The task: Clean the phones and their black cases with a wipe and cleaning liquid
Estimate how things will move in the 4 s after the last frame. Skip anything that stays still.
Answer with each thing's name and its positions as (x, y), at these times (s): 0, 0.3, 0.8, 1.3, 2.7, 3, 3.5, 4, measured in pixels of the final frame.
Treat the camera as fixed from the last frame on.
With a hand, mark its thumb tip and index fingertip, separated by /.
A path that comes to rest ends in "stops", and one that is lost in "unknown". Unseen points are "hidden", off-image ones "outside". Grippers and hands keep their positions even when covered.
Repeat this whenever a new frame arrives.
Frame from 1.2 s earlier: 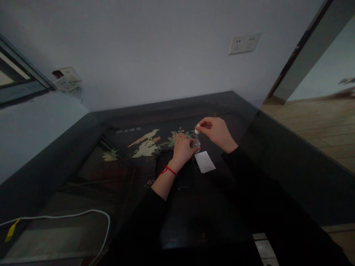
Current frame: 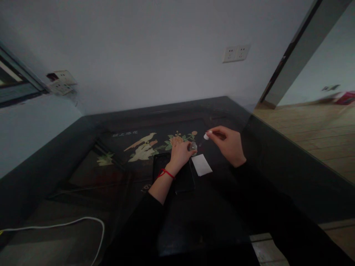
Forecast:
white dropper cap: (206, 137) (195, 132) (193, 138) (193, 140) stops
black phone case: (160, 165) (160, 165) (160, 165) (160, 165) (160, 165) (160, 165) (160, 165) (162, 174)
left hand: (195, 151)/(192, 148) (195, 151)/(192, 149) (195, 151)/(192, 148) (196, 151)/(192, 148) (196, 151)/(193, 147) (196, 150)/(192, 148) (197, 152)/(194, 146) (156, 162)/(153, 160)
right hand: (206, 134)/(206, 135) (194, 129)/(194, 130) (193, 138)/(190, 137) (191, 141)/(192, 142) (191, 143)/(194, 143) (189, 142)/(193, 140) (203, 161)/(209, 161) (199, 165)/(201, 158)

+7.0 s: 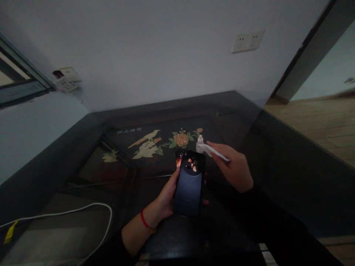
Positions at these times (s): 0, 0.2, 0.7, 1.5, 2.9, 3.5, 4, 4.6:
white wipe: (214, 152) (216, 154) (196, 167) (197, 165) (198, 172) (193, 175) (192, 179) (189, 190)
black phone case: (189, 183) (191, 187) (190, 189) (191, 186) (184, 176) (191, 188) (189, 188) (187, 179)
left hand: (180, 167)/(200, 171) (182, 169)/(204, 176) (182, 170)/(199, 180) (183, 168)/(202, 177) (174, 164)/(193, 166) (182, 169)/(199, 171) (179, 166)/(195, 167) (176, 165)/(196, 168)
right hand: (214, 156)/(205, 148) (216, 156)/(206, 144) (203, 170)/(189, 160) (201, 168)/(189, 158) (201, 173)/(192, 166) (195, 177)/(184, 169) (194, 182)/(182, 172) (192, 194)/(179, 182)

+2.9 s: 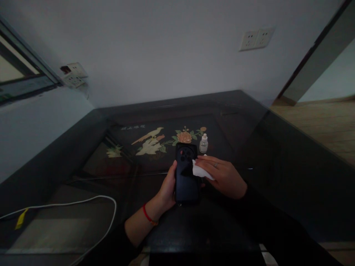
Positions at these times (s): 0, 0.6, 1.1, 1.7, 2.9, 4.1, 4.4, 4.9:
white wipe: (201, 171) (196, 173) (195, 177) (192, 187) (191, 208) (196, 184) (200, 175) (199, 182)
black phone case: (187, 174) (194, 186) (191, 186) (189, 177) (181, 167) (181, 168) stops
left hand: (177, 162)/(196, 164) (185, 167)/(202, 170) (182, 164)/(198, 165) (179, 163)/(199, 166) (169, 155)/(191, 155) (174, 158)/(189, 158) (178, 159)/(186, 155) (178, 158)/(183, 151)
right hand: (204, 171)/(195, 164) (198, 175)/(187, 167) (197, 180)/(185, 170) (195, 192)/(182, 179) (194, 207)/(181, 197) (199, 180)/(190, 178) (202, 172)/(192, 168) (201, 178)/(190, 174)

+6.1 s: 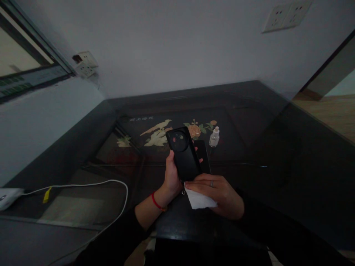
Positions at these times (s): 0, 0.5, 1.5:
white wipe: (199, 198) (198, 200) (216, 178)
black phone case: (184, 155) (193, 162) (199, 175)
left hand: (173, 149)/(186, 141) (181, 151)/(202, 150) (191, 157)/(212, 163)
right hand: (199, 194)/(186, 185) (199, 194)/(186, 187) (214, 178)/(203, 169)

